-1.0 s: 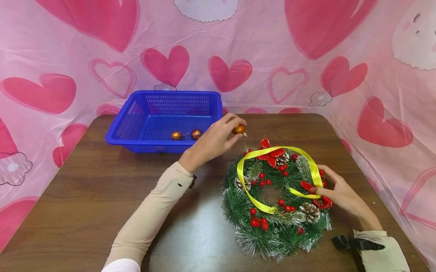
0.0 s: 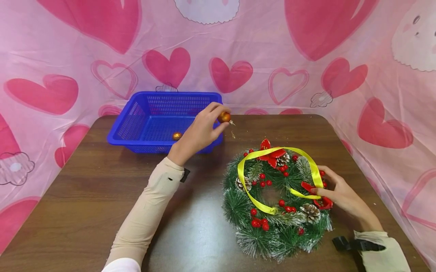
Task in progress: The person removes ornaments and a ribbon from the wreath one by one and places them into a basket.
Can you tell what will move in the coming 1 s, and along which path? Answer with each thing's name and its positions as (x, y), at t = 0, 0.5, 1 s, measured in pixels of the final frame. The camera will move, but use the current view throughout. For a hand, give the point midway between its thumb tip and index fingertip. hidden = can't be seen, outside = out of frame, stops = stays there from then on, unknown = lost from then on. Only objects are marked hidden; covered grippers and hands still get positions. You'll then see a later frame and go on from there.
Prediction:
small gold ball ornament: (225, 117) (212, 109) (206, 108)
left hand: (230, 118) (216, 109) (209, 107)

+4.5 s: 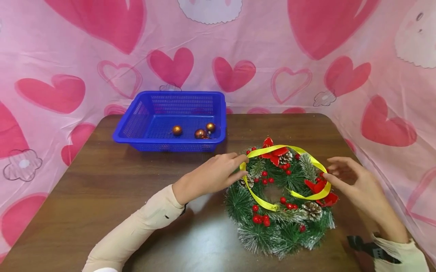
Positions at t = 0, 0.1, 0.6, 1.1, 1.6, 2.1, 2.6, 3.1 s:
yellow satin ribbon: (282, 146) (282, 146) (282, 146) (280, 144) (279, 140) (270, 120) (257, 113) (236, 106)
left hand: (248, 168) (249, 172) (245, 181) (247, 163) (238, 146) (216, 130) (201, 127) (176, 117)
right hand: (328, 171) (327, 171) (321, 170) (331, 159) (329, 143) (325, 127) (316, 116) (293, 110)

